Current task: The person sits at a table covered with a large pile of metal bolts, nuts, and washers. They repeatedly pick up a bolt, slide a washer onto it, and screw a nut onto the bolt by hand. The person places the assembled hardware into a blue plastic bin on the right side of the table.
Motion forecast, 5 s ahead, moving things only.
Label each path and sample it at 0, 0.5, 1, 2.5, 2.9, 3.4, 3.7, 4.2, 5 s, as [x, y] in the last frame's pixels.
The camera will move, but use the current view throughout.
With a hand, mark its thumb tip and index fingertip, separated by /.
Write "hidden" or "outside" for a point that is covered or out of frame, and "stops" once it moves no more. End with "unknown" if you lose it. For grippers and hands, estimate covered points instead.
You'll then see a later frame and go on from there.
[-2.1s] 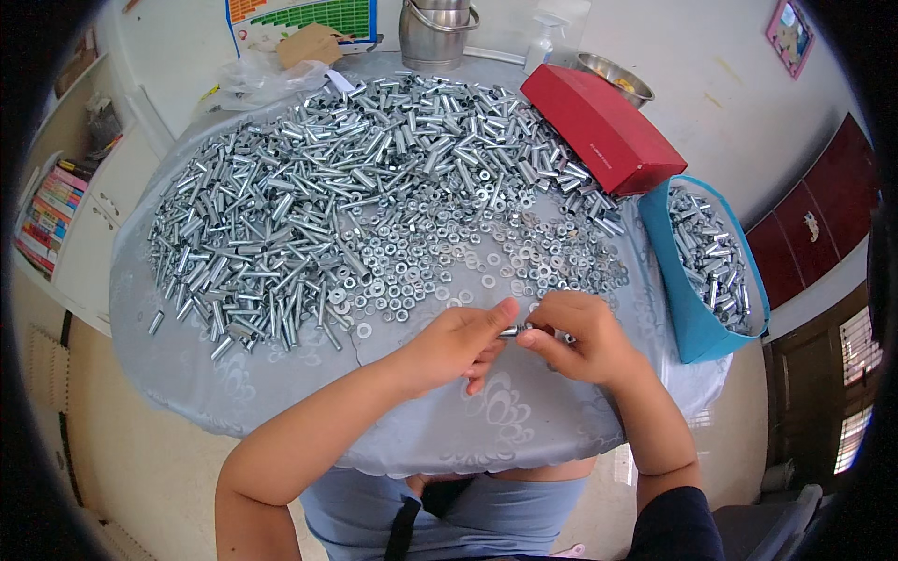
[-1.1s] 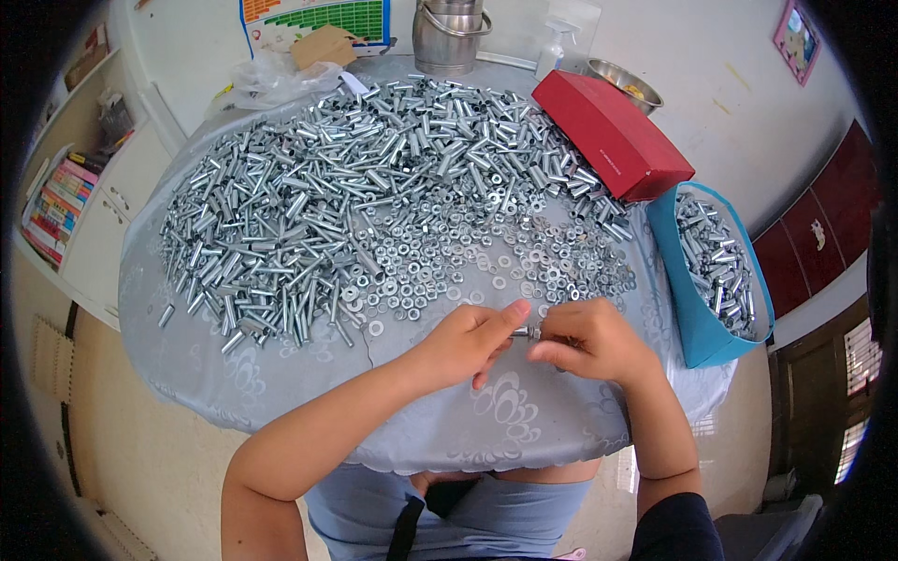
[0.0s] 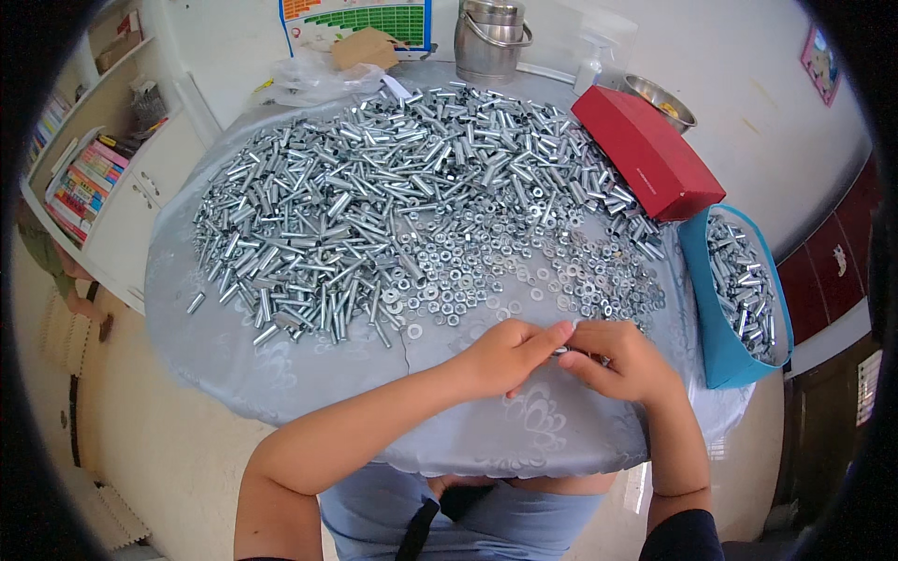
steel bolt: hidden hidden hidden hidden hidden hidden hidden [407, 248] [455, 274]
steel sleeve tube: hidden hidden hidden hidden hidden [413, 267] [435, 268] [477, 272] [476, 276]
left hand: [569, 327]/[536, 374] [566, 323]/[538, 372] [565, 326]/[539, 367] [473, 231]/[480, 269] [357, 195]/[345, 212] [348, 260]/[339, 258] [341, 224]/[336, 221] [438, 238]/[440, 241] [454, 269]/[450, 281]
right hand: [563, 371]/[574, 359] [565, 363]/[572, 348] [563, 351]/[563, 358] [571, 286]/[576, 281] [436, 303]/[428, 274] [431, 292]/[423, 279] [433, 285]/[430, 278] [492, 282]/[492, 264] [490, 287]/[491, 268]

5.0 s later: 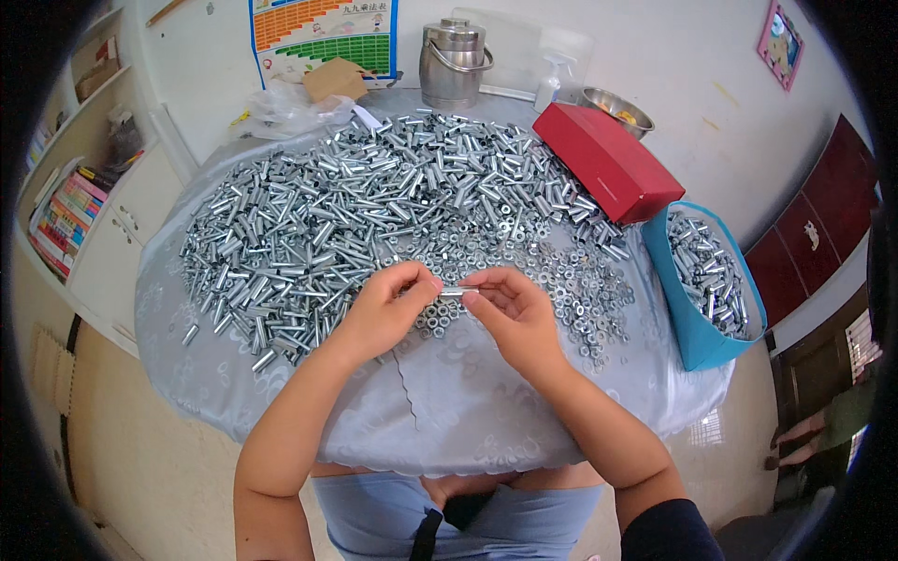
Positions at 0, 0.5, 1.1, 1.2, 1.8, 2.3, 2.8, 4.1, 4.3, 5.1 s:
steel bolt: [436, 290] [456, 308] [471, 309] [475, 318] [497, 374] [499, 367] [504, 362] hidden hidden [497, 351]
steel sleeve tube: [456, 290] [439, 313] hidden hidden hidden hidden hidden hidden hidden hidden
left hand: [436, 285]/[432, 297] [441, 274]/[459, 300] [465, 309]/[473, 322] [473, 330]/[479, 344] [491, 370]/[494, 381] [494, 363]/[498, 379] [497, 362]/[504, 374] [496, 340]/[505, 350] [496, 340]/[506, 350] [490, 349]/[492, 362]
right hand: [469, 299]/[468, 282] [450, 316]/[450, 296] [542, 298]/[538, 278] [556, 313]/[552, 300] [566, 333]/[560, 319] [561, 323]/[560, 313] [526, 349]/[521, 346] [508, 351]/[505, 341] [510, 351]/[510, 339] [559, 345]/[557, 336]

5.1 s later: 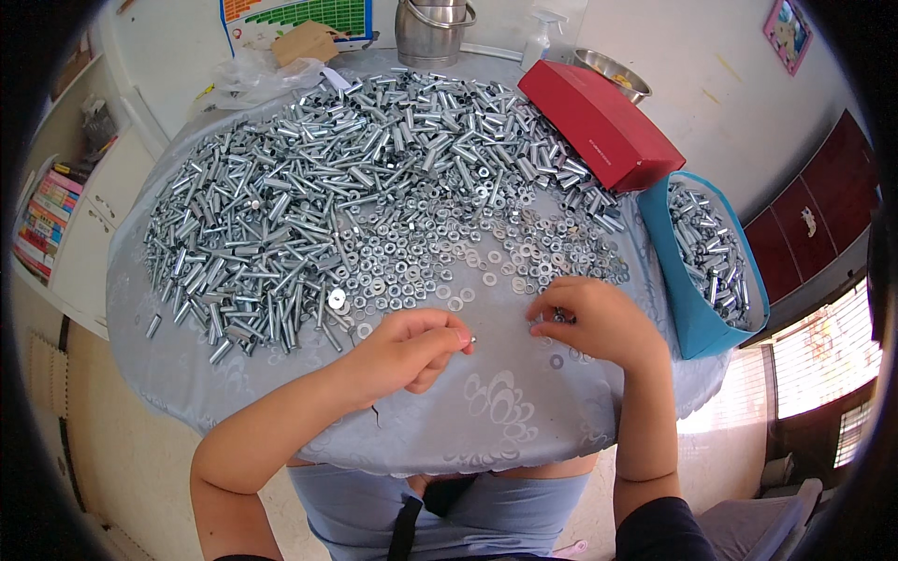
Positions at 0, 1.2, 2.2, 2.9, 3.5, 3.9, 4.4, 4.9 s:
steel bolt: [470, 339] [471, 337] hidden [458, 355] [468, 347] [469, 343] [465, 338] [460, 345]
small steel lock washer: [535, 324] [476, 337] hidden [467, 355] hidden hidden hidden hidden
steel hex nut: hidden hidden hidden hidden [534, 311] [477, 338] [473, 337] [472, 347]
left hand: [462, 336]/[465, 352] [466, 331]/[473, 339] [468, 348]/[470, 359] [475, 368]/[471, 367] [470, 356]/[475, 360] [464, 344]/[472, 355] [458, 328]/[464, 342] [451, 317]/[453, 327]
right hand: [544, 330]/[542, 318] [487, 342]/[480, 324] [550, 282]/[552, 269] [581, 318]/[580, 296] [542, 326]/[541, 301] [488, 358]/[481, 326] [481, 354]/[479, 326] [472, 365]/[485, 356]

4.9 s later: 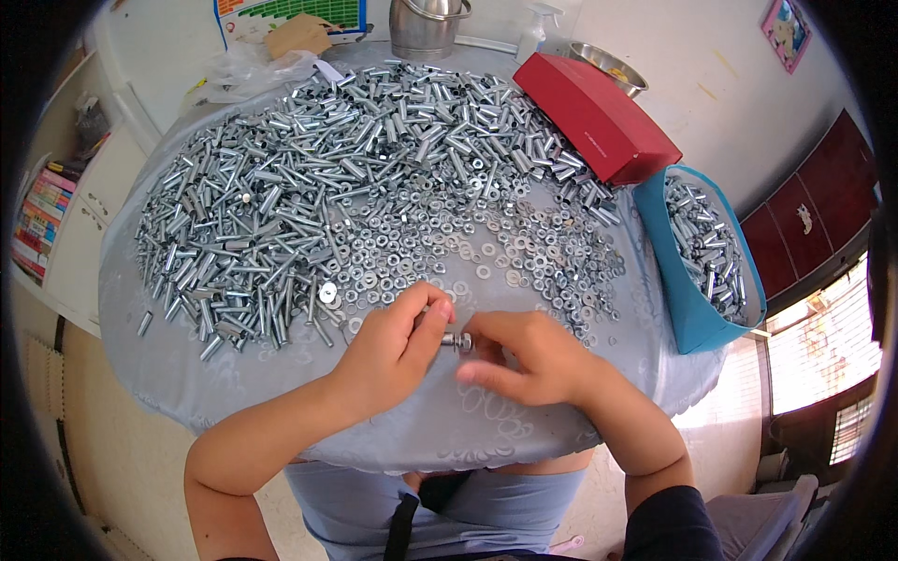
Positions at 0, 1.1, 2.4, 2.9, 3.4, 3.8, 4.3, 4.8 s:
steel bolt: [453, 339] [454, 352] [453, 347] [455, 350] [728, 224] hidden hidden hidden
steel sleeve tube: [448, 339] [451, 350] [450, 347] [452, 350] [728, 224] hidden hidden hidden
left hand: [444, 311]/[446, 321] [451, 319]/[451, 320] [451, 316]/[449, 322] [451, 318]/[452, 317] [410, 283]/[425, 286] [314, 199]/[316, 204] [296, 256]/[298, 247] [316, 261]/[305, 248]
right hand: [466, 361]/[479, 351] [468, 363]/[476, 347] [464, 364]/[478, 359] [467, 360]/[487, 368] [736, 216]/[711, 218] [636, 209]/[625, 226] [403, 355]/[394, 329] [366, 338]/[350, 323]

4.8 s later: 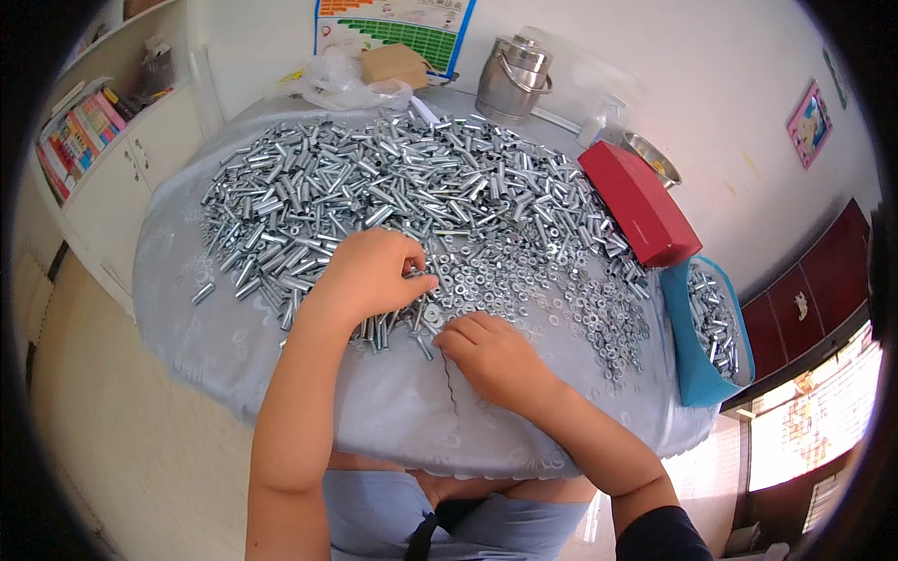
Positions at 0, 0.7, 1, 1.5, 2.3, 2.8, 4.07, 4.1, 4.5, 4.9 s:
steel bolt: hidden [477, 334] [505, 313] [523, 309] [512, 311] hidden [565, 407] [563, 405] [565, 392] [566, 396]
steel sleeve tube: hidden [457, 256] [480, 280] [486, 305] [493, 317] hidden [565, 391] [563, 389] [562, 376] [565, 380]
left hand: [425, 282]/[413, 268] [454, 268]/[457, 252] [480, 287]/[492, 271] [483, 311]/[497, 295] [502, 328]/[510, 306] [496, 293]/[500, 273] [570, 364]/[577, 375] [567, 363]/[575, 374] [563, 352]/[572, 362] [567, 353]/[574, 364]
right hand: [457, 356]/[446, 341] [494, 355]/[488, 345] [513, 325]/[507, 311] [537, 319]/[531, 306] [533, 315]/[525, 300] [538, 309]/[534, 302] [606, 350]/[602, 337] [605, 350]/[602, 337] [604, 391]/[604, 378] [600, 399]/[600, 387]

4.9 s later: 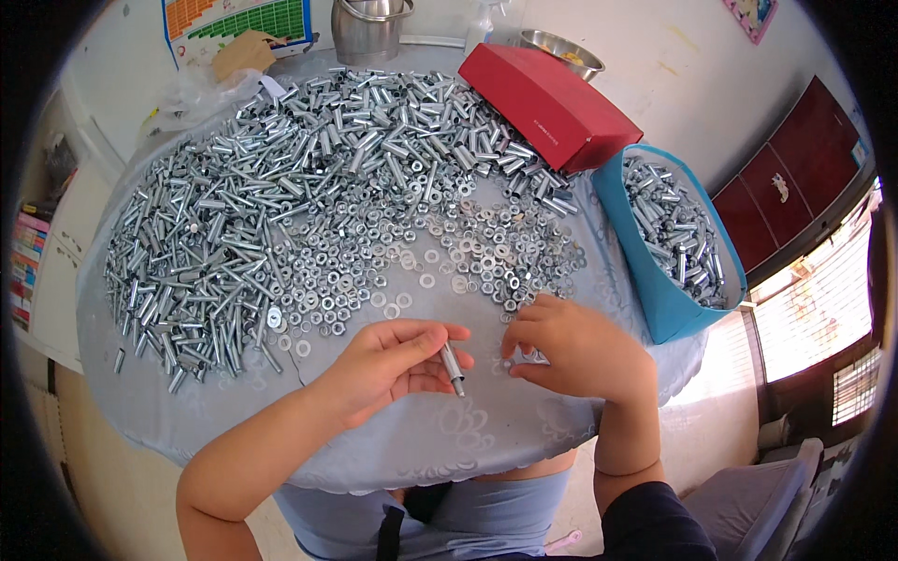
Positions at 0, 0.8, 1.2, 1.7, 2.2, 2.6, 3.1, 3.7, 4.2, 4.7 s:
steel bolt: [457, 383] [460, 379] [462, 378] [465, 377] [460, 349] [460, 343] [467, 335] [464, 350] [446, 350] [458, 353]
steel sleeve tube: [450, 362] [451, 360] [452, 359] [454, 358] [444, 337] [444, 335] [450, 333] [445, 359] [430, 353] [442, 357]
flat steel washer: [508, 365] [495, 385] [499, 385] [504, 383] [474, 369] [462, 348] [458, 336] [456, 352] [440, 352] [451, 356]
right hand: [521, 370]/[516, 355] [512, 392]/[508, 373] [506, 393]/[505, 375] [519, 388]/[513, 374] [494, 371]/[489, 358] [477, 354]/[476, 333] [470, 350]/[473, 323] [469, 357]/[471, 336] [545, 335]/[555, 317] [554, 350]/[558, 343]

